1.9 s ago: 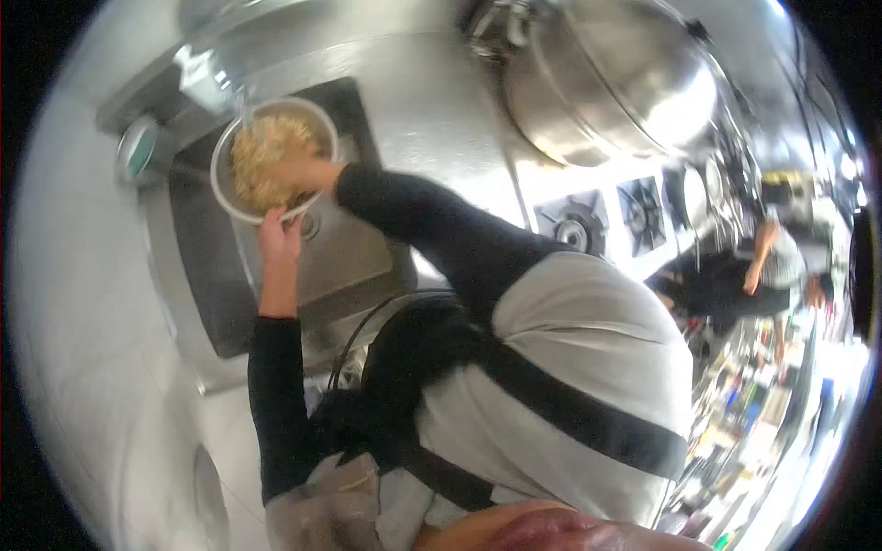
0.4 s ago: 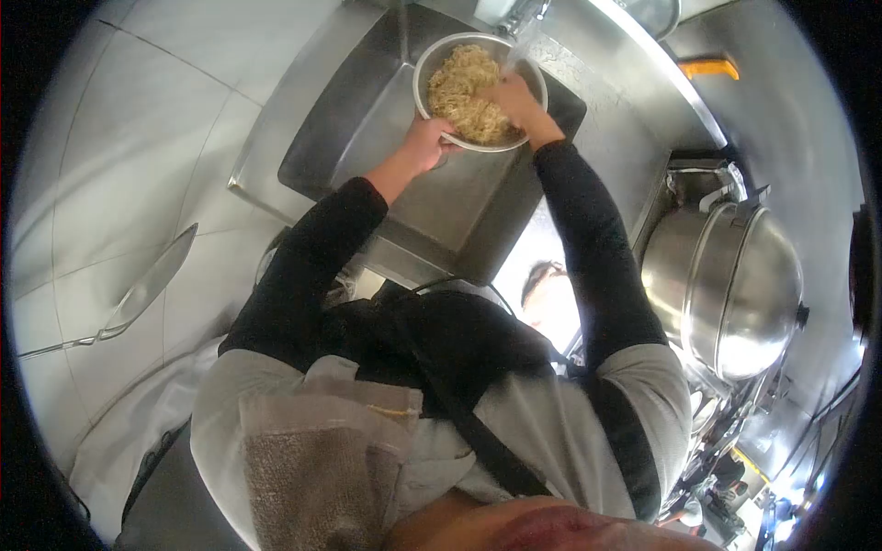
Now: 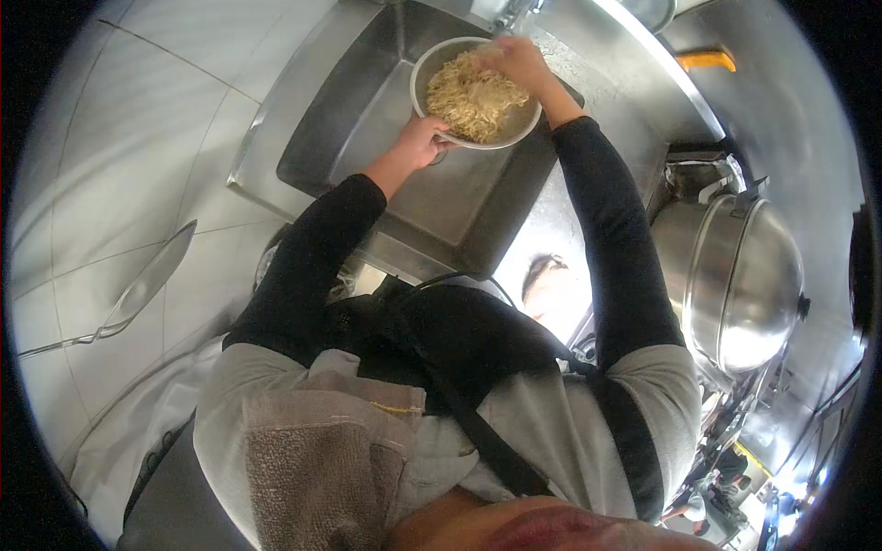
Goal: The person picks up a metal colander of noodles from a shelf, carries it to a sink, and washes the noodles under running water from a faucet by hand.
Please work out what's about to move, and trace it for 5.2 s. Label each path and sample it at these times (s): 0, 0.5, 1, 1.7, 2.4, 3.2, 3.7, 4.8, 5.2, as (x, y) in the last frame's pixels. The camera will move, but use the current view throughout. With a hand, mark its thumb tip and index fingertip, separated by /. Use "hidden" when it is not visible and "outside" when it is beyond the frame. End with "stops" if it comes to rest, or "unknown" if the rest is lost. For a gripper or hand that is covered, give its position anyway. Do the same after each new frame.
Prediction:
right hand: (491, 63)/(490, 50) (477, 61)/(473, 53) (489, 75)/(484, 59) (477, 110)/(486, 66) (480, 106)/(483, 69) (485, 79)/(487, 62) (490, 71)/(482, 52) (478, 89)/(485, 67) (493, 68)/(484, 60)

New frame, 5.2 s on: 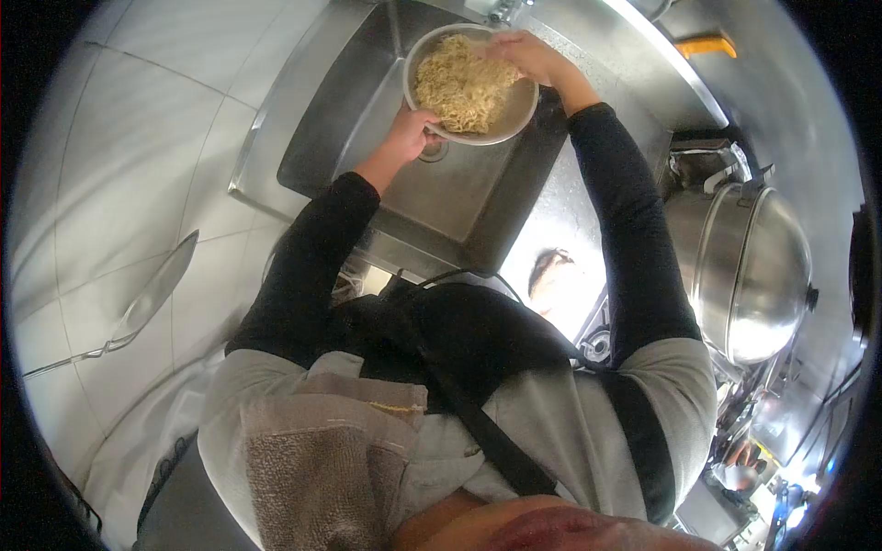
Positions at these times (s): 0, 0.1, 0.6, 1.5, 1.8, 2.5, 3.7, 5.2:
round metal colander: (470, 84) (476, 85) (496, 101) (482, 95) (492, 94) (498, 93) (502, 91) (463, 86)
pile of pale yellow noodles: (463, 85) (466, 86) (492, 112) (483, 103) (492, 104) (502, 107) (499, 106) (459, 92)
left hand: (437, 118)/(427, 91) (438, 118)/(430, 91) (457, 119)/(460, 107) (445, 121)/(441, 95) (457, 119)/(454, 101) (463, 119)/(458, 93) (465, 116)/(464, 93) (439, 116)/(437, 103)
right hand: (486, 62)/(477, 54) (490, 55)/(482, 55) (494, 86)/(483, 76) (494, 71)/(478, 49) (491, 70)/(480, 55) (483, 46)/(472, 49) (469, 83)/(466, 75) (477, 61)/(474, 50)

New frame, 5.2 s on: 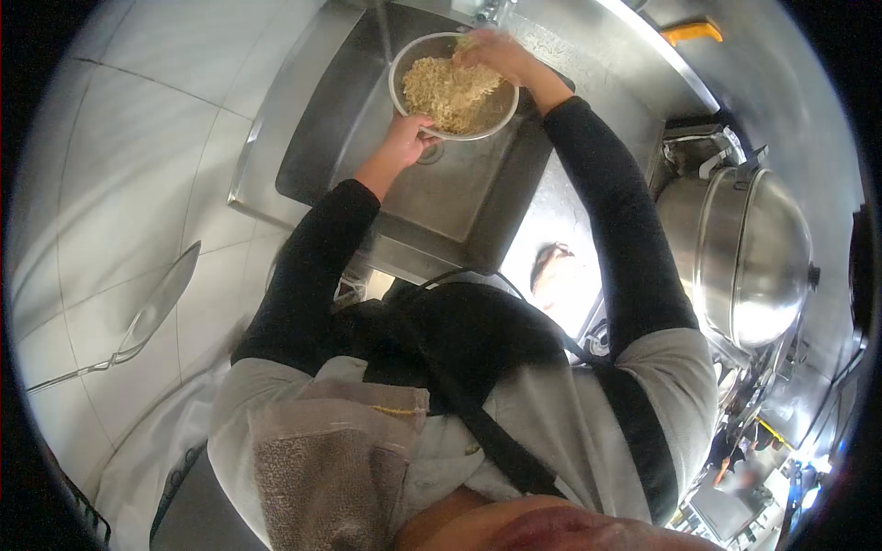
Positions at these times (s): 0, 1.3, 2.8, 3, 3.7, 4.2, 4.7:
round metal colander: (453, 87) (464, 85) (474, 102) (472, 95) (460, 93) (462, 84) (476, 80)
pile of pale yellow noodles: (449, 92) (457, 89) (468, 105) (467, 98) (452, 94) (456, 88) (473, 87)
left hand: (431, 117)/(428, 105) (434, 114)/(427, 95) (433, 134)/(433, 114) (430, 128)/(433, 115) (426, 126)/(423, 108) (425, 116)/(427, 101) (444, 110)/(439, 90)
right hand: (465, 61)/(462, 50) (465, 60)/(456, 57) (485, 110)/(478, 114) (483, 98)/(473, 100) (483, 111)/(463, 107) (475, 101)/(459, 95) (463, 45)/(451, 45)

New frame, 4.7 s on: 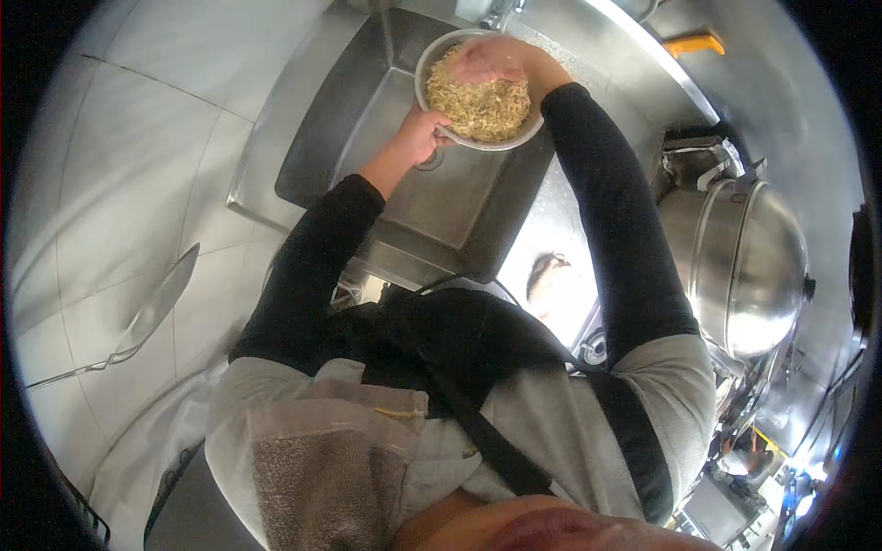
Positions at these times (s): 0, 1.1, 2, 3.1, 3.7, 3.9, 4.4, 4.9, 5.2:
round metal colander: (481, 90) (425, 116) (452, 128) (424, 121) (415, 120) (418, 109) (399, 92) (416, 94) (421, 96)
pile of pale yellow noodles: (478, 96) (424, 118) (452, 128) (412, 111) (413, 119) (415, 109) (397, 94) (412, 95) (417, 99)
left hand: (449, 118)/(444, 98) (375, 152)/(379, 137) (309, 111)/(319, 113) (347, 150)/(359, 152) (290, 163)/(289, 176) (314, 142)/(321, 155) (336, 118)/(364, 113) (348, 125)/(376, 119) (355, 123)/(380, 118)
right hand: (470, 54)/(458, 53) (519, 106)/(481, 121) (486, 202)/(485, 194) (450, 158)/(444, 137) (432, 203)/(424, 160) (447, 163)/(440, 122) (464, 116)/(444, 109) (394, 96)/(390, 92) (433, 100)/(432, 99)

